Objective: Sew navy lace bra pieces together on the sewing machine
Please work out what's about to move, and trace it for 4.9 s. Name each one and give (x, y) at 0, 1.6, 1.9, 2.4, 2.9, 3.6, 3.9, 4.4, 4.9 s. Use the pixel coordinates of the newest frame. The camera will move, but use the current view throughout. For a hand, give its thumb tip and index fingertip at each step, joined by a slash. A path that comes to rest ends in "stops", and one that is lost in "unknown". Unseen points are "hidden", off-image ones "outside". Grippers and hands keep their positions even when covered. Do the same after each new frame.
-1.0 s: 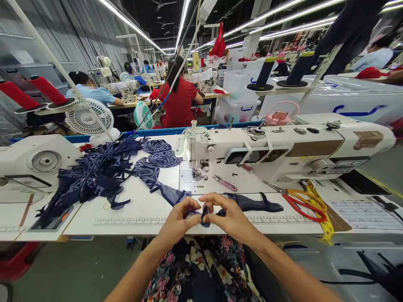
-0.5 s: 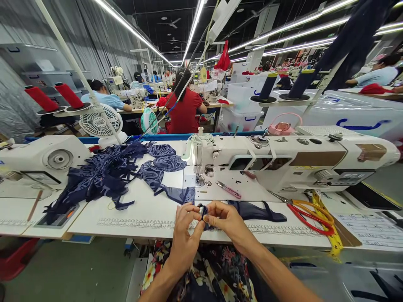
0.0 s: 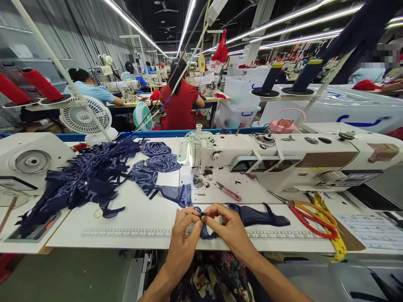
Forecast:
navy lace and mesh bra band: (207, 225) (207, 218) (213, 226) (209, 227) (207, 229) (203, 232) (203, 233) (201, 227) (220, 233)
scissors with red and yellow handles: (307, 215) (307, 215) (307, 215) hidden hidden (235, 230) (236, 232) (254, 218) (239, 225)
left hand: (200, 221)/(203, 227) (199, 220)/(199, 222) (204, 224)/(202, 230) (196, 215)/(195, 222) (201, 218)/(199, 223) (200, 220)/(197, 226) (200, 222)/(196, 227) (194, 215)/(193, 222) (216, 221)/(213, 230)
right hand: (204, 216)/(207, 219) (205, 216)/(213, 217) (211, 212)/(217, 212) unknown

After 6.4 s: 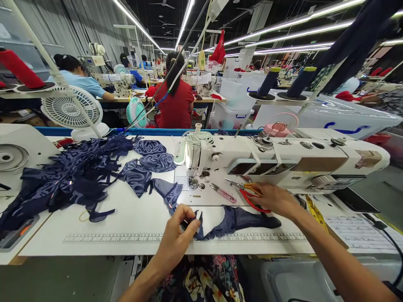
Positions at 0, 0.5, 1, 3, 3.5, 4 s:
navy lace and mesh bra band: (203, 230) (201, 224) (201, 223) (199, 221) (201, 223) (203, 223)
scissors with red and yellow handles: (249, 193) (247, 192) (247, 192) hidden (227, 238) (225, 239)
left hand: (196, 219)/(192, 222) (194, 212)/(191, 202) (187, 227)/(193, 210) (199, 210)/(196, 217) (199, 210)/(197, 214) (201, 214)/(201, 215)
right hand: (249, 193)/(253, 194) (227, 219)/(217, 208) (242, 240)/(227, 228) unknown

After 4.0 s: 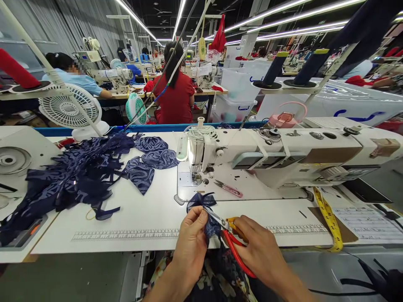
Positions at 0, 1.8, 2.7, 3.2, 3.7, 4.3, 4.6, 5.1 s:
navy lace and mesh bra band: (209, 220) (212, 228) (198, 217) (198, 209) (202, 206) stops
scissors with red and yellow handles: (232, 235) (273, 207) (289, 202) stops
left hand: (207, 211)/(206, 211) (219, 219)/(216, 221) (197, 204)/(197, 207) (181, 213)/(188, 198) (209, 236)/(208, 210) (203, 221)/(204, 204) stops
right hand: (237, 232)/(239, 238) (270, 206)/(272, 202) (204, 226)/(200, 231) (202, 213)/(209, 223) (256, 196)/(240, 190) (209, 206)/(201, 200) (209, 208)/(204, 205) (209, 207)/(204, 204)

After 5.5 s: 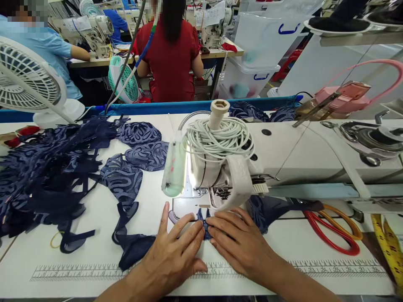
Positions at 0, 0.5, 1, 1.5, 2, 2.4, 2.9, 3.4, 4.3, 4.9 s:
navy lace and mesh bra band: (204, 225) (205, 225) (205, 225) (200, 227) (216, 226) (205, 245) (216, 251) stops
yellow measuring tape: (389, 250) (389, 250) (389, 250) (389, 250) (389, 250) (389, 250) (389, 250) outside outside outside
left hand: (206, 256)/(206, 230) (208, 257)/(206, 230) (206, 258)/(206, 230) (179, 252)/(184, 237) (143, 237)/(156, 230) (128, 282)/(151, 261) outside outside outside (204, 282)/(194, 290)
right hand: (215, 237)/(208, 231) (216, 236)/(210, 233) (217, 236)/(209, 233) (215, 237)/(205, 233) (234, 237)/(217, 231) (224, 291)/(206, 263) outside unknown

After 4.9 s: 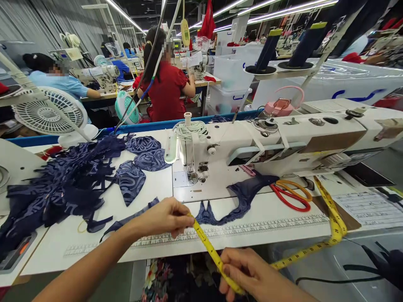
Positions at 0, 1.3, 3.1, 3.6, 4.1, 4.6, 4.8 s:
navy lace and mesh bra band: (205, 216) (205, 216) (205, 216) (205, 216) (205, 216) (210, 208) (212, 209)
yellow measuring tape: (290, 258) (250, 245) (262, 234) (260, 225) (304, 185) (301, 180) (301, 183)
left hand: (196, 222)/(191, 234) (199, 206)/(201, 198) (199, 207)/(206, 209) (200, 207)/(206, 208) (199, 208)/(207, 209) (199, 210)/(211, 206) (198, 210)/(210, 207)
right hand: (220, 261)/(228, 277) (203, 257)/(191, 285) unknown

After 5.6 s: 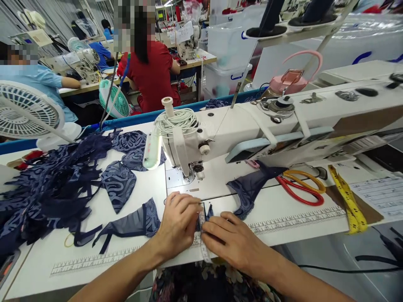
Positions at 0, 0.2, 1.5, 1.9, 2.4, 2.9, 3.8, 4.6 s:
navy lace and mesh bra band: (208, 219) (205, 219) (194, 198) (194, 197) (206, 180) (225, 179) stops
yellow measuring tape: (348, 201) (351, 205) (345, 192) stops
navy patterned lace bra cups: (135, 159) (135, 159) (135, 159) (135, 159) (135, 159) (85, 181) (135, 217) (161, 212)
left hand: (192, 213)/(203, 210) (186, 209)/(195, 198) (180, 195)/(189, 182) (167, 192)/(173, 180) (106, 169)/(108, 169) (17, 188)/(45, 177) (88, 220)/(119, 196) (171, 181)/(169, 182)
right hand: (211, 242)/(206, 244) outside (193, 195)/(188, 192) (195, 196)/(186, 195) (161, 210)/(152, 212) (68, 197)/(77, 193) (145, 202)/(147, 205) (188, 200)/(178, 202)

